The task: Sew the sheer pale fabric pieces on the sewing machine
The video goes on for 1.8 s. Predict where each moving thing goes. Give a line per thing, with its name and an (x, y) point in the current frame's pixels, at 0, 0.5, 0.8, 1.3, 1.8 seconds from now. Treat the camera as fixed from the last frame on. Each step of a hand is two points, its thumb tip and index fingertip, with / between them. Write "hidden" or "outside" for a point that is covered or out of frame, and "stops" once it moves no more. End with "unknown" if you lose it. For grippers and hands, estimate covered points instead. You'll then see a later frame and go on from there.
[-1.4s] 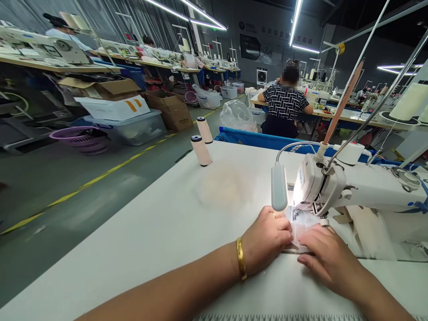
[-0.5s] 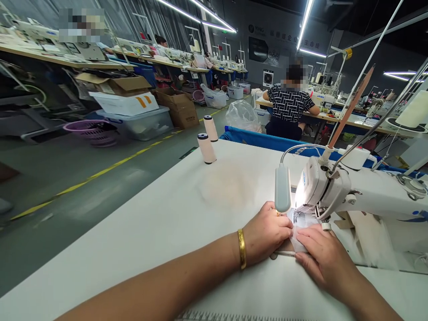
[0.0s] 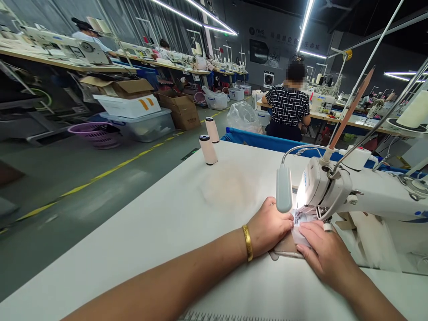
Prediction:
left hand: (291, 224)/(292, 232) (292, 228)/(290, 219) (293, 251)/(283, 248) (294, 251)/(294, 251) (294, 246)/(296, 249)
right hand: (303, 243)/(296, 235) (308, 236)/(301, 224) (310, 243)/(299, 231) (312, 247)/(297, 244) (312, 242)/(297, 238)

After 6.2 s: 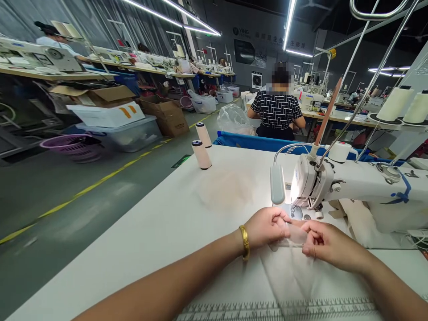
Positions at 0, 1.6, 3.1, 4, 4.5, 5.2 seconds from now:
sheer pale fabric piece: (290, 259) (288, 261) (288, 263) (290, 253) (291, 248) (298, 220)
right hand: (301, 248)/(299, 240) (297, 228)/(298, 238) (296, 227)/(299, 236) (303, 224)/(294, 223) (303, 222)/(294, 218) (308, 218)/(300, 220)

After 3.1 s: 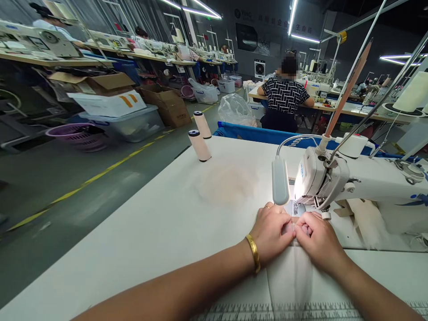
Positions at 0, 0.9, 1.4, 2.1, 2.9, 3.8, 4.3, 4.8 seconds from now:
sheer pale fabric piece: (290, 263) (292, 252) (294, 246) (301, 219) (301, 231) (298, 225) (299, 219) (298, 225)
left hand: (292, 229)/(285, 234) (294, 232)/(295, 226) (296, 236)/(294, 226) (285, 225)/(290, 221) (294, 233)/(292, 240) (290, 226)/(292, 232) (286, 225)/(292, 232) (285, 235)/(290, 243)
right hand: (299, 226)/(302, 235) (306, 223)/(296, 221) (306, 221)/(296, 215) (313, 217)/(304, 219) (317, 238)/(307, 246) (306, 235)/(301, 237) (310, 226)/(302, 234) (314, 239)/(301, 244)

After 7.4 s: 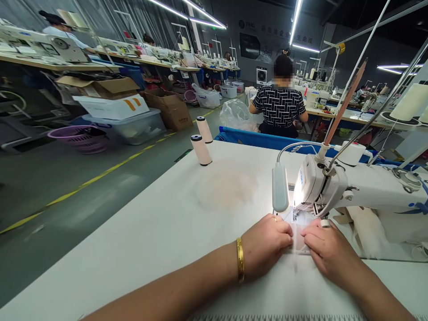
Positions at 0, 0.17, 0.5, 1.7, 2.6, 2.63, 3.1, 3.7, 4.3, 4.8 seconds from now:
sheer pale fabric piece: (298, 232) (298, 233) (298, 233) (294, 224) (290, 218) (290, 220) (271, 249) (282, 253) (286, 253) (287, 251)
left hand: (286, 242)/(287, 251) (289, 249)/(291, 252) (291, 241)/(292, 244) (288, 233)/(289, 241) (287, 227)/(279, 225) (286, 224)/(278, 227) (267, 235)/(268, 230) (286, 236)/(283, 235) (292, 237)/(289, 246) (294, 236)/(294, 229)
right hand: (312, 242)/(304, 251) (315, 243)/(306, 249) (318, 240)/(304, 240) (309, 239)/(295, 237) (307, 232)/(293, 227) (306, 233)/(291, 229) (287, 261)/(274, 261) (296, 239)/(301, 249) (299, 234)/(298, 240) (300, 233)/(301, 244)

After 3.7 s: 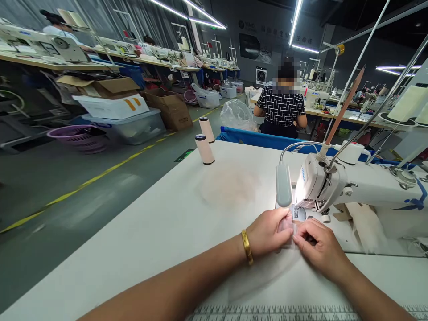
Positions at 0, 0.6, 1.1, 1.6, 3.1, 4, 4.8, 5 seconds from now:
sheer pale fabric piece: (284, 248) (288, 248) (289, 246) (289, 245) (294, 232) (295, 221) (294, 224) (294, 224)
left hand: (288, 232)/(285, 231) (293, 233)/(290, 242) (296, 232)/(295, 225) (294, 232)/(290, 234) (292, 225)/(294, 230) (291, 222)/(293, 229) (284, 234)/(289, 239) (287, 233)/(287, 241)
right hand: (298, 234)/(302, 244) (300, 229)/(299, 235) (302, 229)/(302, 239) (300, 226)/(299, 235) (310, 227)/(298, 222) (303, 221)/(300, 228) (310, 234)/(304, 246) (310, 235)/(297, 239)

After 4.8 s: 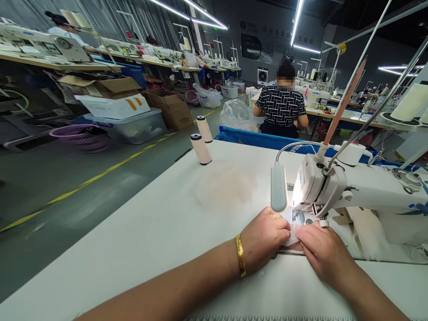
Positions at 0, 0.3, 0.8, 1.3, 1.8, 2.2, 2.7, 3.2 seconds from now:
sheer pale fabric piece: (292, 228) (292, 229) (294, 222) (293, 222) (302, 226) (298, 226) (297, 223) (294, 221)
left hand: (281, 238)/(286, 244) (284, 238)/(284, 246) (285, 225)/(283, 235) (289, 234)/(283, 237) (284, 227)/(278, 234) (289, 242)/(287, 241) (289, 241)/(290, 242) (289, 232)/(289, 235)
right hand: (308, 239)/(302, 252) (308, 240)/(294, 244) (308, 234)/(294, 233) (311, 227)/(298, 221) (326, 224)/(314, 222) (311, 241)/(296, 243) (311, 240)/(295, 240) (313, 236)/(295, 230)

